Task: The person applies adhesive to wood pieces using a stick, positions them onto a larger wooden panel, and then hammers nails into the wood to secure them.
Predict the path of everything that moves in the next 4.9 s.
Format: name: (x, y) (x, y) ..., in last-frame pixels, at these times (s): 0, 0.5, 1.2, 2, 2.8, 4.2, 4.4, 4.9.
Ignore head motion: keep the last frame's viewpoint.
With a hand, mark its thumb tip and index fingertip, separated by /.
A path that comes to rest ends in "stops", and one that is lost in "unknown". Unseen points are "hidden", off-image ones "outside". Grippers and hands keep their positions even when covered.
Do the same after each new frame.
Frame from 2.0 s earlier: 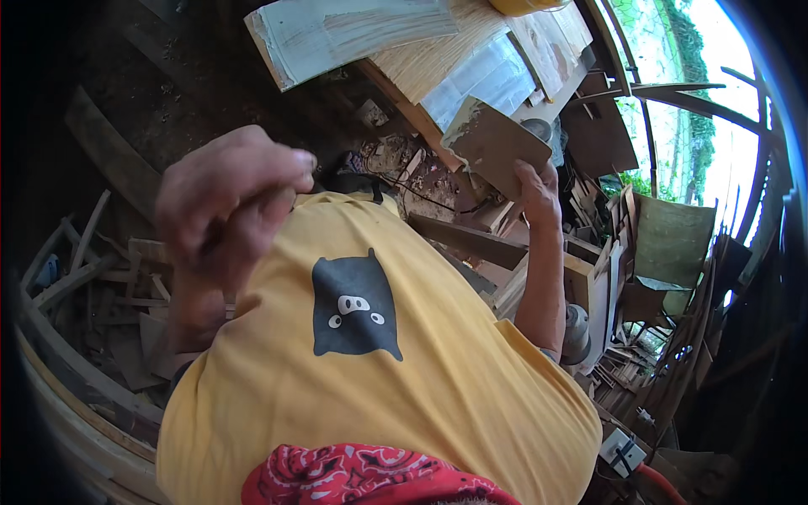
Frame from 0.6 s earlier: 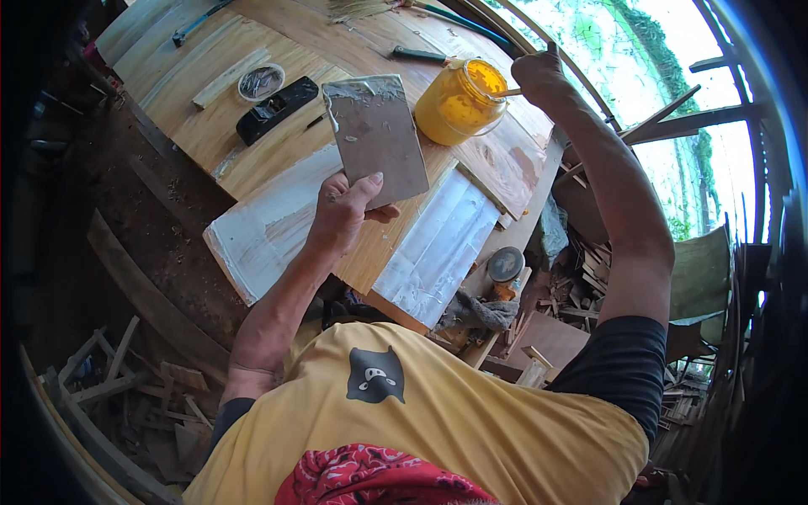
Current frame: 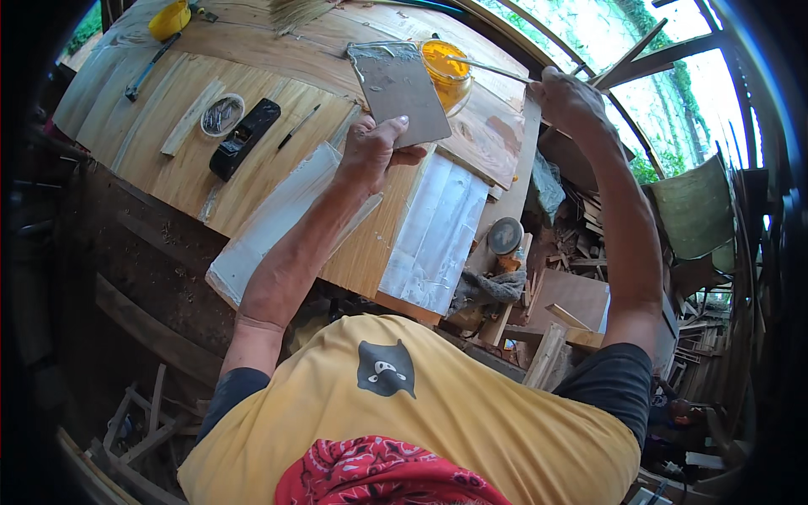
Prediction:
flat rectangular glue spreader: (399, 91) (453, 97) (454, 107) (443, 81) stops
thin wooden glue stick: (492, 69) (471, 99) (478, 93) (478, 97) (470, 106) (462, 92) (477, 90) (488, 90)
left hand: (405, 118)/(413, 120) (453, 116)/(455, 120) (453, 134)/(453, 136) (436, 107)/(430, 111) stops
right hand: (535, 85)/(553, 93) (505, 154)/(496, 167) (497, 138)/(503, 160) (489, 152)/(490, 167) (479, 157)/(464, 172) (478, 136)/(476, 156) (483, 125)/(481, 146) (497, 120)/(481, 138)

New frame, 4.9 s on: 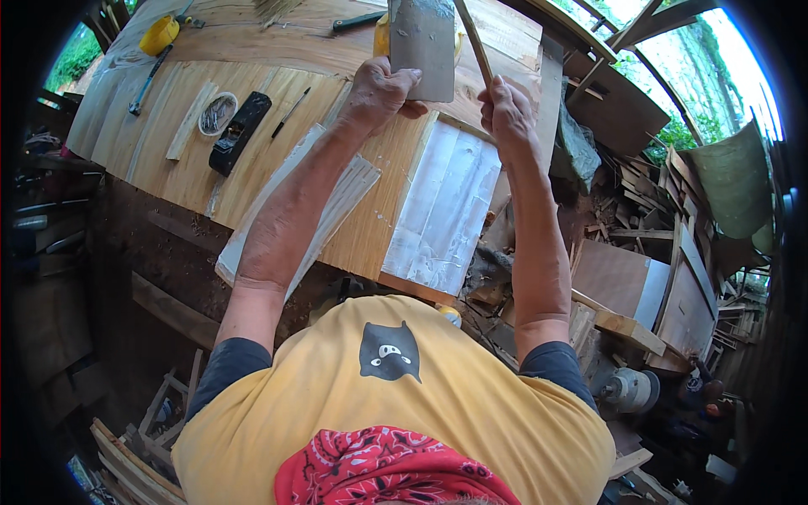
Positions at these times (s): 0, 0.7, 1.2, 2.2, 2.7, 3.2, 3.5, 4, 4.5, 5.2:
flat rectangular glue spreader: (422, 48) (416, 41) (408, 41) (383, 16) (396, 28) (389, 27) (388, 27) (382, 30) (385, 27) (378, 35)
thin wooden glue stick: (477, 45) (465, 53) (473, 46) (515, 34) (473, 49) (471, 42) (471, 38) (478, 40) (494, 26) (468, 45)
left hand: (420, 68)/(416, 74) (414, 62)/(419, 67) (406, 60)/(410, 66) (366, 42)/(358, 39) (345, 36)/(340, 31) (347, 49)/(343, 39) (344, 46)/(341, 35) (335, 51)/(332, 41) (332, 45)/(336, 35) (329, 52)/(332, 34)
right hand: (494, 77)/(479, 99) (490, 98)/(488, 115) (491, 89)/(497, 111) (531, 74)/(529, 93) (523, 82)/(542, 104) (516, 73)/(538, 95) (508, 63)/(528, 84) (521, 58)/(539, 74) (536, 69)/(542, 89) (516, 76)/(537, 86)

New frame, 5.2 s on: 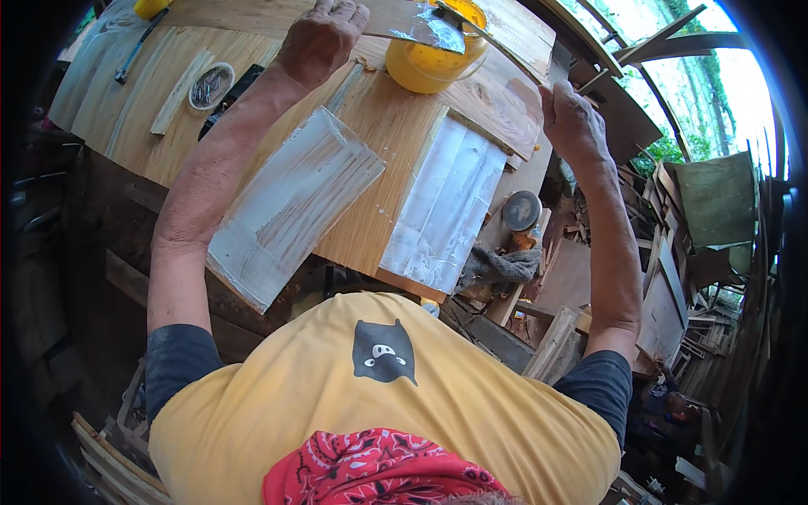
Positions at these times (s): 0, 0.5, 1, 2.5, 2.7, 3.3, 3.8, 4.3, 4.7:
flat rectangular glue spreader: (407, 21) (408, 10) (411, 1) (414, 22) (420, 18) (447, 27) (440, 26) (432, 25) (432, 25)
thin wooden glue stick: (502, 49) (485, 49) (494, 45) (509, 30) (489, 31) (518, 32) stops
left hand: (350, 31)/(357, 12) (358, 26)/(361, 20) (365, 20)/(363, 17) (389, 23)/(382, 20) outside/(381, 2) outside (365, 23)/(368, 25) (191, 248)/(199, 245) (215, 259)/(222, 240)
right hand: (542, 88)/(559, 100) (509, 115)/(508, 127) (516, 101)/(513, 115) (552, 40)/(573, 43) (522, 33)/(541, 24) (560, 153)/(561, 150) (487, 178)/(484, 172) (383, 268)/(384, 264) (366, 264)/(371, 260)

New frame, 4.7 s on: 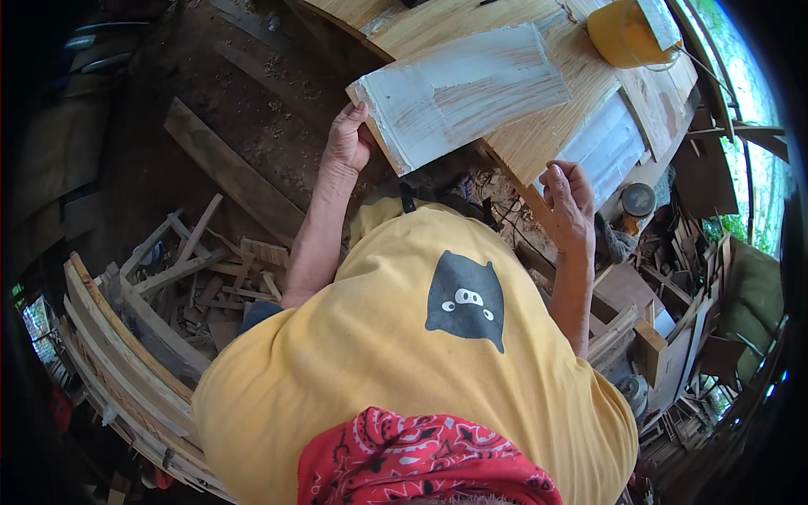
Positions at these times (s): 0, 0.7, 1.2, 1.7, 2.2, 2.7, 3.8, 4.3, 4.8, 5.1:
short wooden plank with one glue-coated face: (461, 95) (623, 117) (602, 180) (587, 158) stops
left hand: (361, 101)/(372, 88) (607, 94)/(606, 74) (572, 255)/(590, 248) (554, 231)/(566, 223) (550, 227)/(563, 217) (539, 150)/(548, 127) outside outside outside outside
right hand: (553, 167)/(546, 168) (659, 229)/(651, 223) (640, 245)/(633, 242) (598, 197)/(600, 204) (590, 191)/(603, 193) (605, 71)/(635, 78) (523, 65)/(534, 60) (581, 58)/(587, 59) (572, 1)/outside outside

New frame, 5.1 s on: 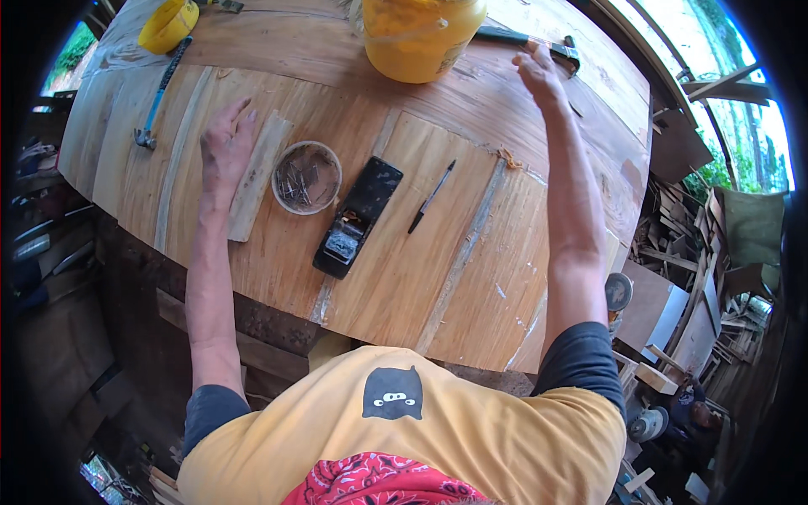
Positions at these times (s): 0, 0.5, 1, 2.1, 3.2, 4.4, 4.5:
claw hammer with orange and black handle: (520, 40) (543, 65) (600, 138) (559, 335) (563, 341) (610, 317) (612, 314)
small round plastic tub of nails: (306, 177) (306, 177) (307, 175) (410, 262) (425, 279) stops
left hand: (251, 115)/(248, 101) (246, 209)/(243, 193) (268, 178)/(267, 153) (372, 253)/(365, 241) (516, 349)/(522, 320) (550, 299)/(554, 270) (550, 299)/(554, 270)
right hand: (515, 53)/(524, 45) (520, 50)/(534, 47) (599, 147)/(596, 148) (539, 356)/(543, 352) (548, 360)/(551, 357) (593, 329)/(588, 329) (598, 325)/(593, 326)

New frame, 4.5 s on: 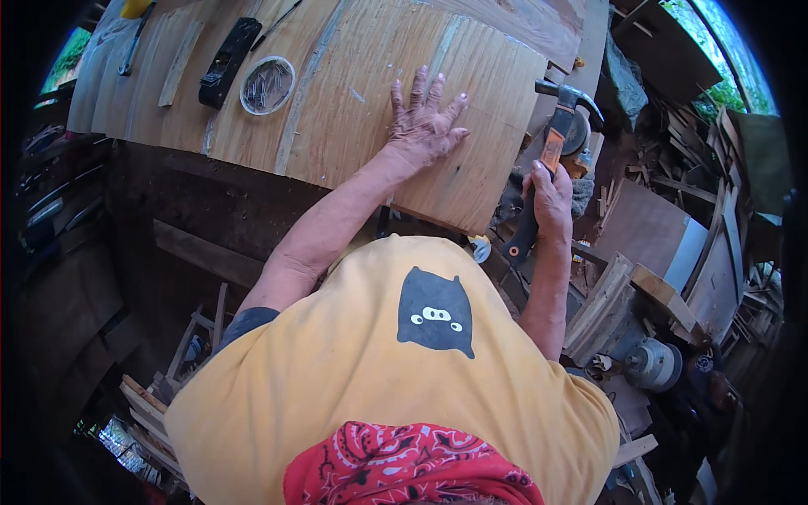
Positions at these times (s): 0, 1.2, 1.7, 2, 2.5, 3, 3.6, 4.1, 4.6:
claw hammer with orange and black handle: (553, 144) (481, 163) (476, 170) (475, 168) (469, 164) (472, 163) (482, 196) (481, 192) (494, 186)
left hand: (465, 134)/(462, 97) (279, 67)/(278, 61) (282, 73)/(285, 65) (286, 80)/(269, 80) (270, 74)/(271, 68) (322, 75)/(321, 70) (309, 86)/(308, 83) (331, 58)/(326, 53) (352, 52)/(358, 43)
right hand: (536, 161)/(532, 166) (463, 190)/(467, 191) (455, 203)/(459, 202) (451, 198)/(457, 197) (447, 195)/(453, 196) (457, 198)/(464, 198) (474, 228)/(481, 225) (477, 225)/(487, 224) (490, 223)/(496, 223)

